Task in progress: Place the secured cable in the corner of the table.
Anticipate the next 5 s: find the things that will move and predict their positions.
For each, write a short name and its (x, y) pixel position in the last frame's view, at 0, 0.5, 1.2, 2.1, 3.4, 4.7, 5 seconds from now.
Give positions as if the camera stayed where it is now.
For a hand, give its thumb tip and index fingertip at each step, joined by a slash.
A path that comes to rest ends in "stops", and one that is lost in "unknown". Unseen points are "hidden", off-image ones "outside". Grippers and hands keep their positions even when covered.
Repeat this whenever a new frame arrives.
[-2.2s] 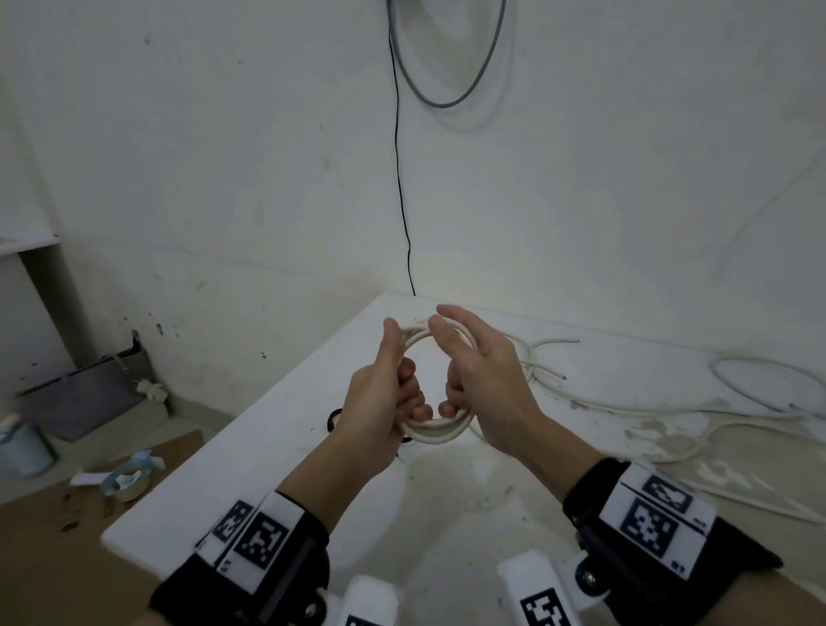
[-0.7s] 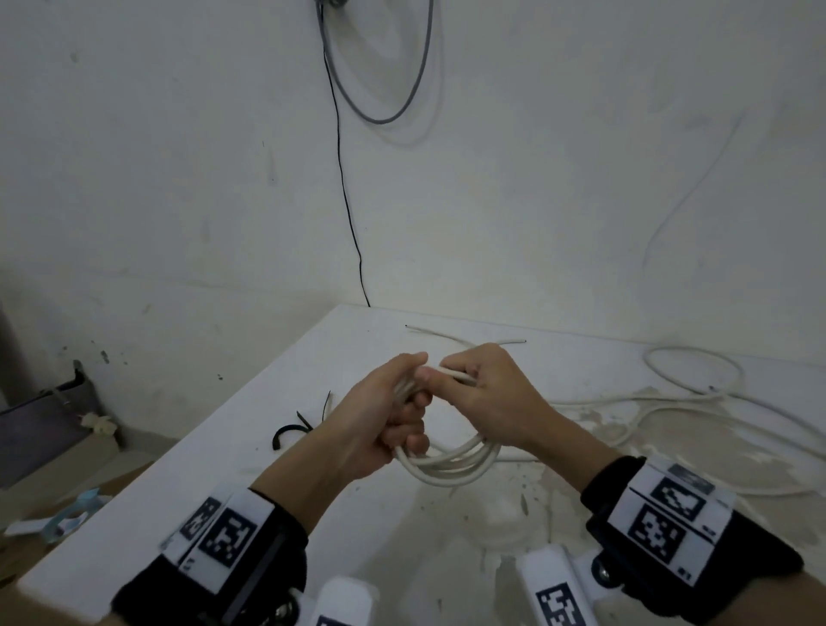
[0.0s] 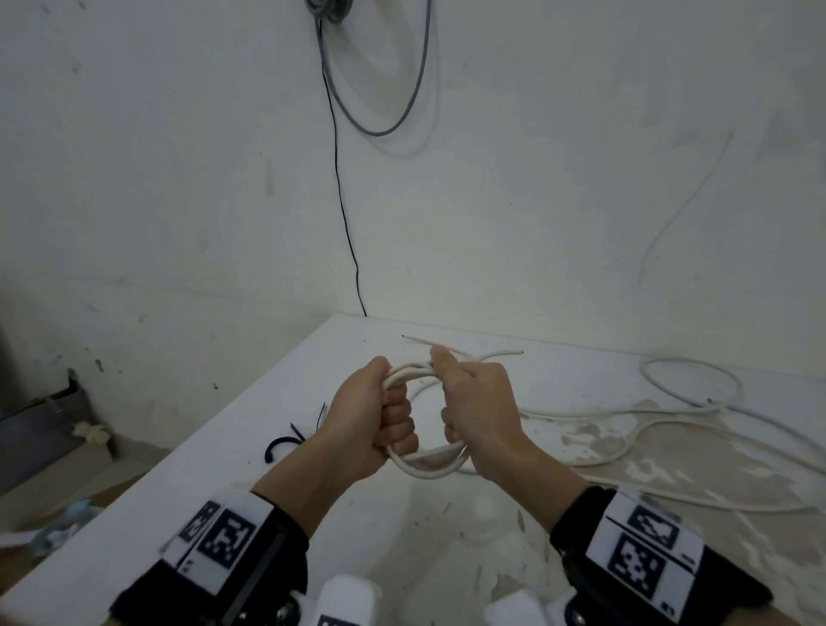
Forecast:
coiled white cable: (427, 422) (241, 501) (264, 522) (515, 417) (512, 455) (493, 472) (509, 437)
black zip tie: hidden (301, 456) (303, 421) (543, 368) (541, 445) (502, 457) (519, 430)
left hand: (392, 368)/(380, 398) (270, 416)/(223, 450) (278, 442)/(257, 474) (487, 305)/(534, 393) (470, 285)/(503, 324) (442, 309)/(454, 348) (490, 359)/(507, 433)
right hand: (433, 346)/(459, 387) (363, 418)/(357, 426) (337, 441)/(355, 457) (582, 405)/(565, 404) (514, 405)/(495, 379) (487, 413)/(478, 408) (509, 383)/(503, 375)

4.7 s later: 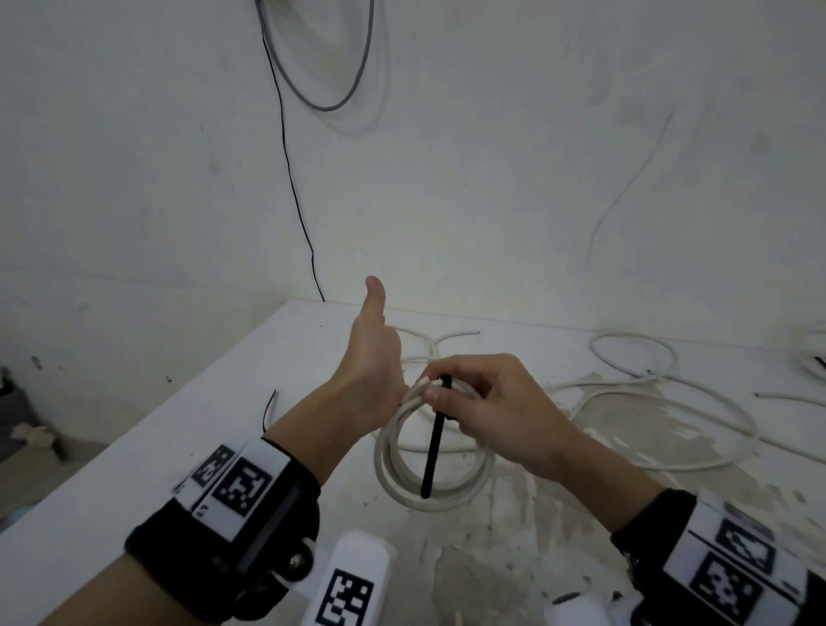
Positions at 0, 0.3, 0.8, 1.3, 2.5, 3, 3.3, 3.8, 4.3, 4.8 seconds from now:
coiled white cable: (434, 448) (448, 414) (444, 416) (453, 433) (456, 389) (450, 385) (451, 386) (452, 398) (458, 395) (450, 394)
black zip tie: (436, 432) (453, 406) (454, 409) (471, 428) (461, 379) (456, 383) (454, 391) (456, 412) (453, 401) (442, 397)
left hand: (382, 289)/(400, 329) (430, 337)/(445, 409) (446, 339)/(414, 372) (465, 353)/(447, 388) (434, 323)/(449, 340) (429, 325)/(441, 344) (434, 334)/(442, 353) (446, 349)/(455, 366) (457, 345)/(458, 379) (441, 335)/(437, 352)
right hand: (426, 391)/(418, 387) (449, 360)/(442, 353) (451, 364)/(438, 334) (444, 377)/(440, 386) (503, 338)/(468, 319) (480, 340)/(463, 345) (488, 335)/(460, 341) (483, 375)/(457, 346) (473, 345)/(492, 303) (461, 353)/(452, 324)

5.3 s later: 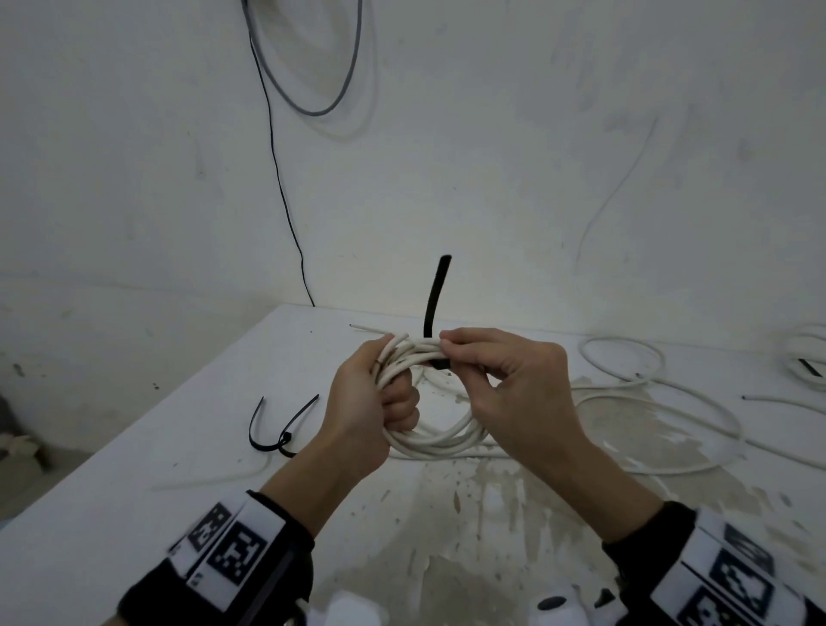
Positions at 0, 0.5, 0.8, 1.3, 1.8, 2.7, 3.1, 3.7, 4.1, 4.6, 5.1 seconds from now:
coiled white cable: (434, 399) (436, 410) (431, 415) (427, 399) (420, 376) (410, 381) (419, 368) (427, 364) (439, 369) (445, 357) (450, 358)
black zip tie: (434, 307) (439, 312) (430, 367) (425, 411) (456, 353) (447, 313) (459, 311) (469, 309) (474, 334) (495, 317) (499, 309)
left hand: (391, 336)/(389, 375) (420, 343)/(419, 388) (417, 344)/(422, 385) (416, 338)/(431, 364) (422, 324)/(443, 324) (421, 331)/(437, 330) (436, 323)/(453, 332) (446, 320)/(460, 321) (453, 312)/(467, 324) (465, 308)/(481, 312) (466, 305)/(481, 315)
right hand: (452, 355)/(442, 344) (445, 366)/(457, 301) (431, 395)/(416, 333) (417, 418)/(420, 350) (450, 379)/(455, 364) (459, 365)/(456, 350) (456, 359)/(453, 350) (465, 357)/(462, 346) (467, 362)/(469, 372) (491, 374)/(490, 365) (485, 367)/(487, 350)

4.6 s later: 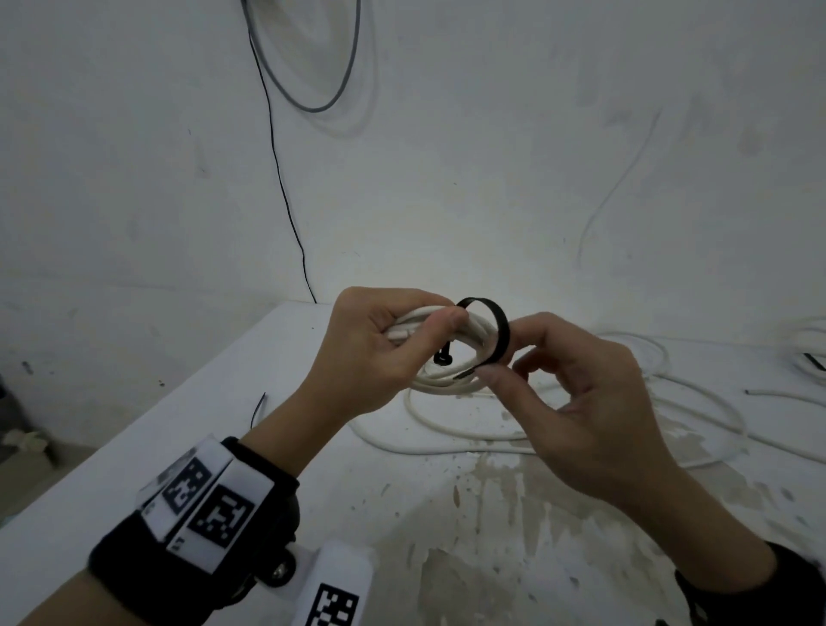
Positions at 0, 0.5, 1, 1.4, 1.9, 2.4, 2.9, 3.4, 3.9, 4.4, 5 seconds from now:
coiled white cable: (441, 351) (446, 351) (443, 393) (453, 366) (466, 374) (456, 385) (462, 390) (459, 389) (460, 397) (465, 412) (470, 429)
black zip tie: (490, 311) (494, 303) (484, 332) (510, 311) (503, 337) (489, 349) (497, 351) (492, 355) (484, 359) (444, 356) (456, 360)
left hand: (460, 302)/(477, 306) (461, 299)/(477, 309) (451, 334)/(464, 350) (469, 320)/(491, 315) (483, 319)/(495, 325) (472, 329)/(484, 336) (480, 333)/(492, 340) (476, 339)/(490, 345) (477, 341)/(490, 354) (456, 339)/(471, 375) (466, 349)/(484, 374)
right hand: (486, 368)/(486, 358) (480, 360)/(483, 344) (477, 373)/(480, 371) (496, 360)/(502, 351) (486, 368)/(493, 366) (479, 388)/(476, 383) (486, 385)/(480, 380) (474, 391)/(480, 396) (470, 387)/(489, 399) (484, 399)/(459, 389) (478, 383)/(468, 383)

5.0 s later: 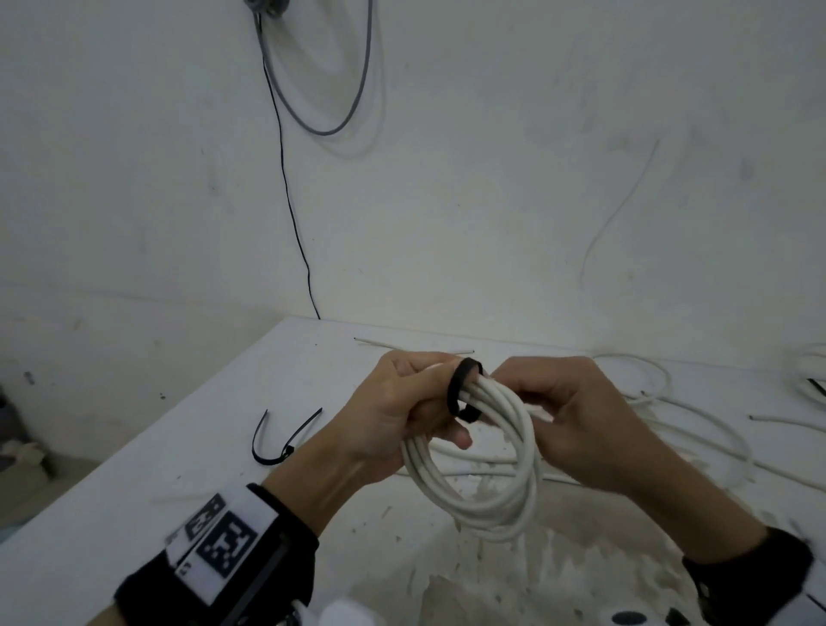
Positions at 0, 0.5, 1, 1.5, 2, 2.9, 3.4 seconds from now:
coiled white cable: (472, 457) (472, 483) (461, 464) (465, 444) (466, 427) (472, 422) (475, 380)
black zip tie: (460, 386) (498, 474) (494, 407) (489, 401) (503, 364) hidden hidden
left hand: (469, 376)/(487, 401) (512, 438)/(529, 444) (483, 389)/(487, 368) (491, 380)/(505, 362) (473, 364)/(493, 362) (498, 353)/(518, 422) (509, 389)/(492, 412)
right hand: (481, 409)/(471, 408) (504, 422)/(499, 441) (505, 386)/(507, 397) (500, 376)/(508, 388) (523, 347)/(539, 371) (508, 381)/(503, 411) (500, 409)/(539, 446)

